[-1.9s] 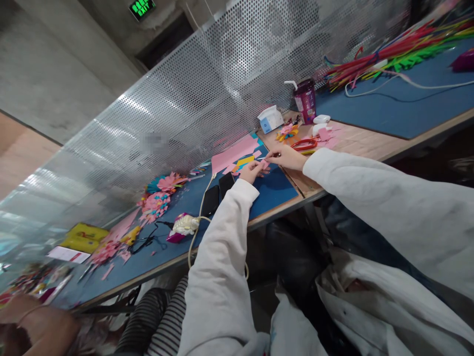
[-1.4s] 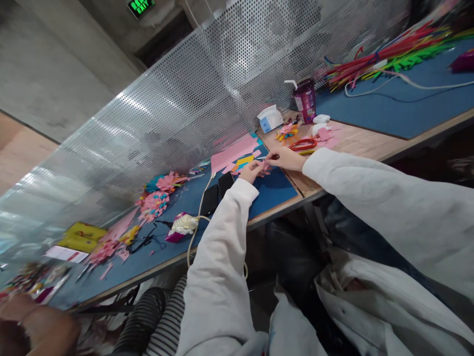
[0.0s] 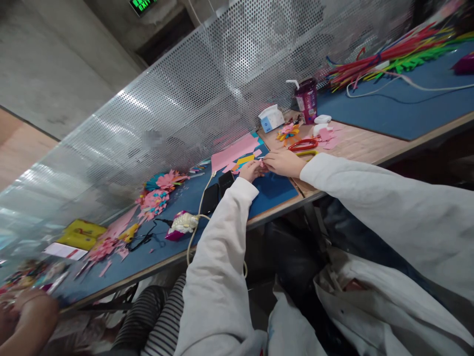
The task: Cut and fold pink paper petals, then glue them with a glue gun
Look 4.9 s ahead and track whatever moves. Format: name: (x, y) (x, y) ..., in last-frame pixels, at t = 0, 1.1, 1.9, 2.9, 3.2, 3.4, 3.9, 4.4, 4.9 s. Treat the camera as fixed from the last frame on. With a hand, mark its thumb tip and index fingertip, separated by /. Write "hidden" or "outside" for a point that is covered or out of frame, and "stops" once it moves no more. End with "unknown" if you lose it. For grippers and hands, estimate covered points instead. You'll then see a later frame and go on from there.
small pink paper petal piece: (264, 164) (266, 163) (267, 163) (257, 157) stops
left hand: (263, 161)/(260, 165) (269, 162)/(265, 165) (271, 163)/(267, 165) (258, 157)/(255, 159) (261, 156)/(257, 158) (258, 155)/(255, 156) (254, 154)/(253, 155) (257, 155)/(254, 156) (257, 157)/(255, 157)
right hand: (265, 165)/(265, 165) (267, 160)/(268, 164) (268, 160)/(268, 164) (261, 157)/(260, 161) (262, 157)/(262, 161) (261, 154)/(261, 160) (256, 154)/(257, 156) stops

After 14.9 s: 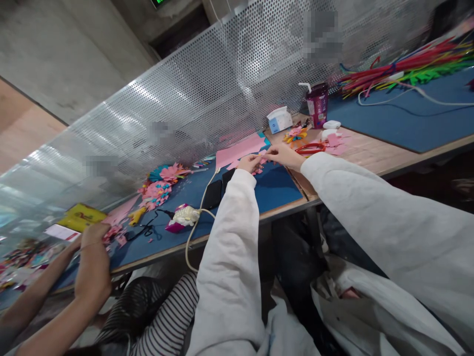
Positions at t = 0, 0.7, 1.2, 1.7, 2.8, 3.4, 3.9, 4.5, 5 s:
left hand: (265, 154)/(262, 159) (264, 158)/(261, 157) (270, 158)/(262, 158) (270, 159)/(262, 157) (266, 158)/(261, 158) (266, 160)/(261, 158) stops

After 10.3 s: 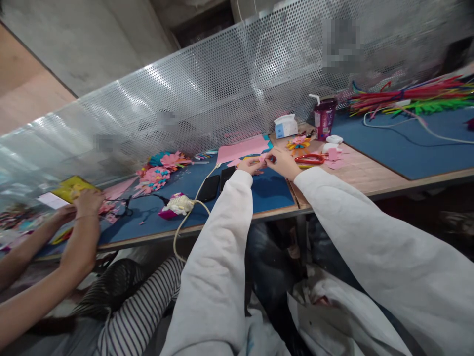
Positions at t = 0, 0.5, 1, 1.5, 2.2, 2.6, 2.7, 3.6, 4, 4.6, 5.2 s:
left hand: (268, 161)/(264, 160) (266, 162)/(263, 161) (267, 163)/(262, 163) (266, 162)/(264, 161) (268, 163)/(265, 161) (268, 163)/(266, 160) (268, 164)/(266, 161) (265, 159)/(262, 162) (261, 151)/(266, 161) (259, 153)/(261, 161) (263, 159)/(267, 164)

